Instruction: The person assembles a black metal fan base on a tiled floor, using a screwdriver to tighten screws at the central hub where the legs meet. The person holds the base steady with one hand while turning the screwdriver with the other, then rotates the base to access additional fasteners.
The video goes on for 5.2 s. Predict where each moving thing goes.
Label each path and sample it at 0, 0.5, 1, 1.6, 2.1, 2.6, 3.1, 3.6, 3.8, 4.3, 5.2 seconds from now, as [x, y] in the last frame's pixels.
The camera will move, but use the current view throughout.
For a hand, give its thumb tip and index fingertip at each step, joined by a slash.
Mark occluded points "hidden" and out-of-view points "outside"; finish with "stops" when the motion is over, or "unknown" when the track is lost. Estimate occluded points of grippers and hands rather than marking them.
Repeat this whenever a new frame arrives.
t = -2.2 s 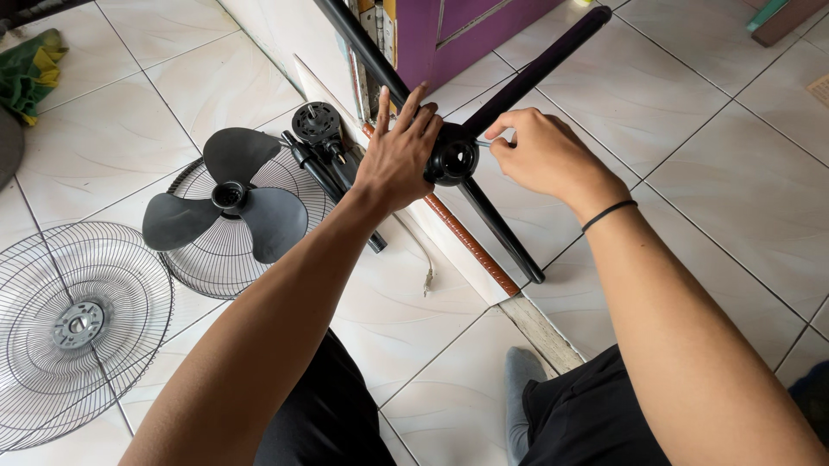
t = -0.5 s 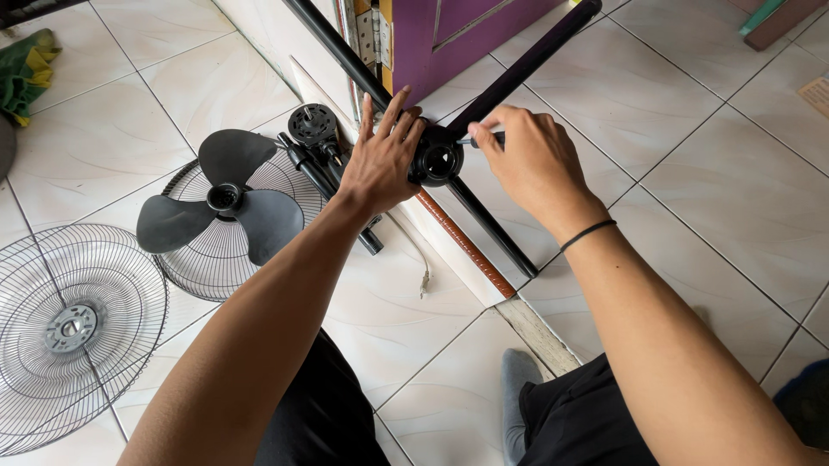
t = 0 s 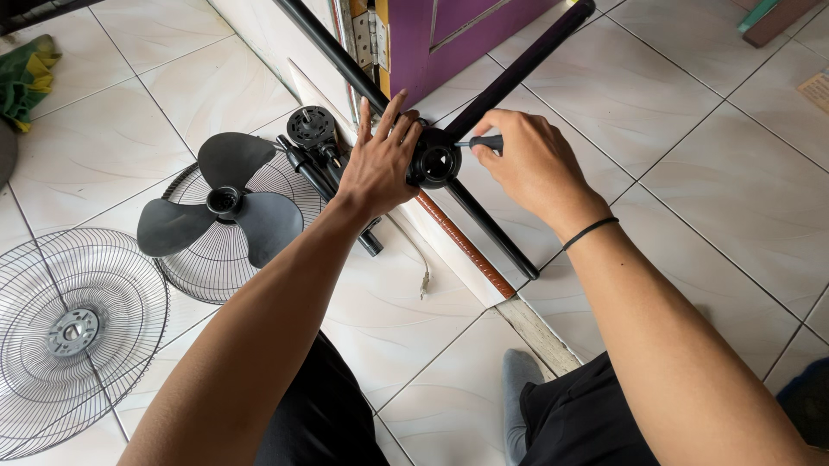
left hand: [418, 195]/[415, 121] [416, 193]/[416, 121] [418, 194]/[423, 120] [413, 187]/[423, 126] [416, 189]/[425, 127] [416, 191]/[426, 129] [418, 194]/[425, 128] [419, 194]/[427, 130] [421, 193]/[432, 129] [422, 194]/[432, 131] [417, 188]/[427, 125]
right hand: [473, 147]/[482, 139] [478, 153]/[489, 155] [477, 159]/[485, 161] [486, 153]/[490, 159] [475, 158]/[483, 156] [478, 157]/[488, 153] [481, 153]/[486, 160] [478, 157]/[482, 151] [485, 153]/[486, 159] [481, 146]/[494, 157] [478, 136]/[490, 146]

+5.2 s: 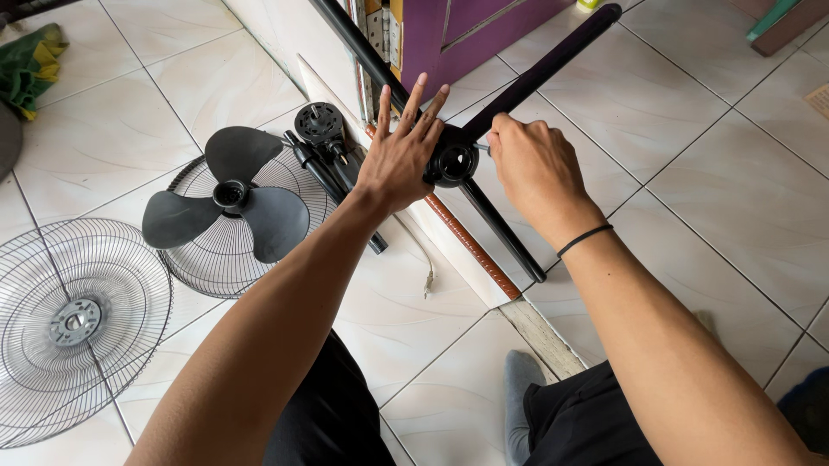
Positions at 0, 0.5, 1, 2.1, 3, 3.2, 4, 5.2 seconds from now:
black cross-shaped fan base: [452, 157] [451, 155] [449, 156] [448, 156] [448, 157] [452, 158] [463, 161] [522, 148]
black-handled screwdriver: [488, 149] [496, 135] [493, 136] [493, 142] [499, 148] [490, 151] [494, 153] [588, 171]
left hand: [425, 187]/[436, 124] [424, 188]/[435, 123] [421, 186]/[433, 127] [429, 193]/[432, 123] [431, 194]/[434, 124] [427, 192]/[439, 124] [434, 190]/[450, 125] [506, 190]/[487, 118]
right hand: [489, 136]/[501, 146] [470, 132]/[495, 124] [488, 122]/[499, 132] [499, 132]/[502, 139] [496, 151]/[505, 148] [494, 143]/[510, 154] [518, 158]/[508, 146] [564, 201]/[595, 176]

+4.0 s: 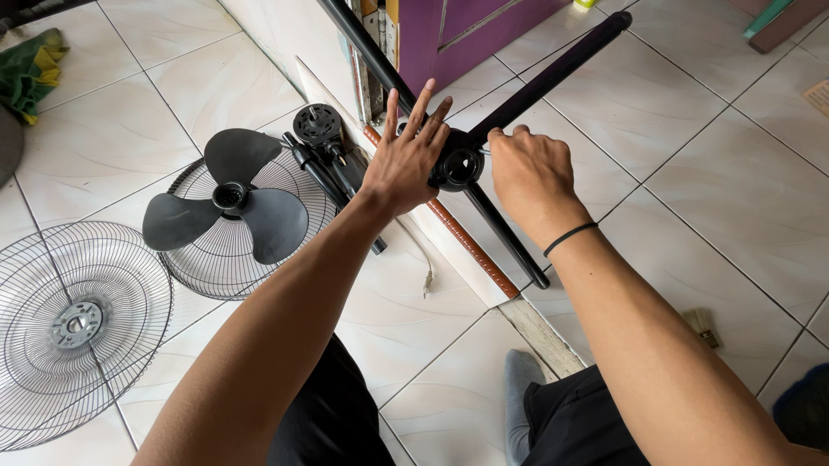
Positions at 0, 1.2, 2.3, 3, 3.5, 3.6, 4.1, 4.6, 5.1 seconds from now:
black cross-shaped fan base: [459, 160] [517, 147] [514, 185] [499, 224] [499, 218] [499, 213] [486, 180] [488, 171] [492, 169]
black-handled screwdriver: [488, 153] [582, 170] [583, 204] [613, 203] [615, 187] [618, 180] [582, 143] [585, 127] [565, 137]
left hand: [430, 189]/[444, 124] [501, 189]/[482, 117] [477, 240]/[519, 138] [484, 230]/[515, 186] [486, 228]/[510, 182] [479, 219]/[507, 178] [461, 207]/[483, 139] [464, 197]/[478, 134] [465, 194]/[480, 131]
right hand: [512, 157]/[502, 145] [559, 200]/[589, 175] [568, 223]/[594, 210] [565, 239]/[574, 222] [566, 225]/[575, 203] [566, 218]/[573, 193] [575, 167]/[589, 145] [577, 141]/[572, 124] [564, 145]/[560, 122]

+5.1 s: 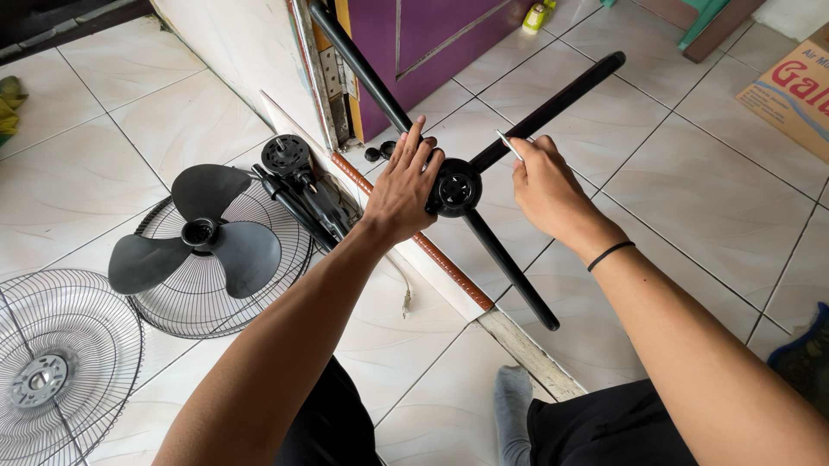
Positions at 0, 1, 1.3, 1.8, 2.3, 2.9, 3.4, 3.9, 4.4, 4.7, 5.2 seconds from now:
black cross-shaped fan base: [453, 188] [466, 189] [463, 185] [466, 187] [464, 210] [447, 196] [436, 186] [448, 191] [458, 197] [458, 209] [469, 236]
black-handled screwdriver: [517, 154] [529, 155] [530, 155] [535, 156] [525, 171] [534, 165] [489, 182] [476, 182] [486, 185] [493, 198] [503, 216]
left hand: [430, 213]/[438, 152] [446, 213]/[452, 158] [442, 204]/[451, 144] [451, 220]/[416, 124] [456, 178]/[458, 198] [436, 159]/[441, 172] [418, 153]/[421, 171] [432, 155]/[434, 171] [446, 158]/[445, 179] [452, 168]/[445, 192] [465, 197]/[454, 221]
right hand: [516, 161]/[510, 140] [525, 124]/[517, 137] [528, 122]/[523, 135] [534, 122]/[530, 136] [517, 138]/[515, 150] [527, 152]/[509, 148] [475, 187]/[476, 174] [484, 180]/[485, 185] [489, 185]/[498, 188] [495, 205]/[503, 193] [509, 223]/[505, 221]

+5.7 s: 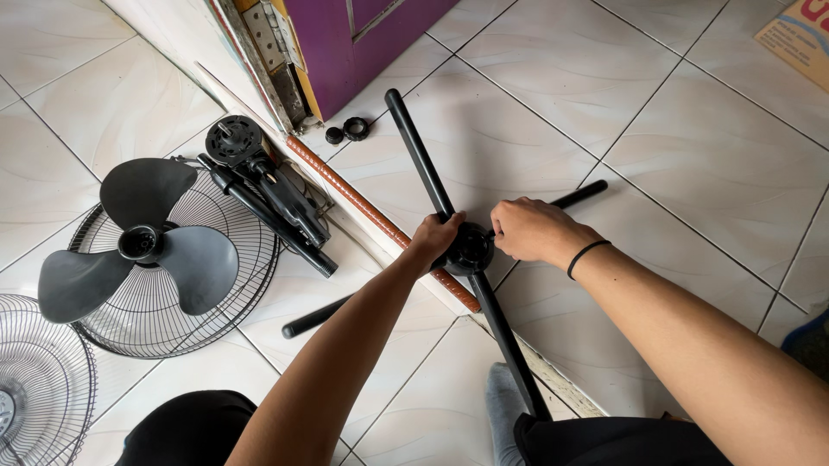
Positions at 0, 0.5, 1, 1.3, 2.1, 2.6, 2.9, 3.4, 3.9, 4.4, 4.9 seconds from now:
black-handled screwdriver: [494, 234] [493, 231] [500, 230] hidden hidden hidden hidden [493, 204] [496, 211] [494, 216] hidden
left hand: [462, 213]/[446, 229] [464, 215]/[437, 214] [484, 271]/[476, 211] [478, 273]/[470, 219] [473, 277]/[465, 221] [471, 274]/[467, 210] [470, 267]/[472, 205] [464, 260]/[463, 213] [467, 264]/[465, 215] [466, 263]/[464, 214] [468, 262]/[463, 205]
right hand: [507, 238]/[508, 243] [500, 233]/[506, 241] [504, 235]/[505, 232] [515, 230]/[510, 240] [504, 226]/[502, 226] [477, 228]/[489, 220] [501, 204]/[508, 212] [479, 203]/[491, 209] [487, 201]/[504, 200] [492, 199]/[513, 209] [487, 209]/[502, 201]

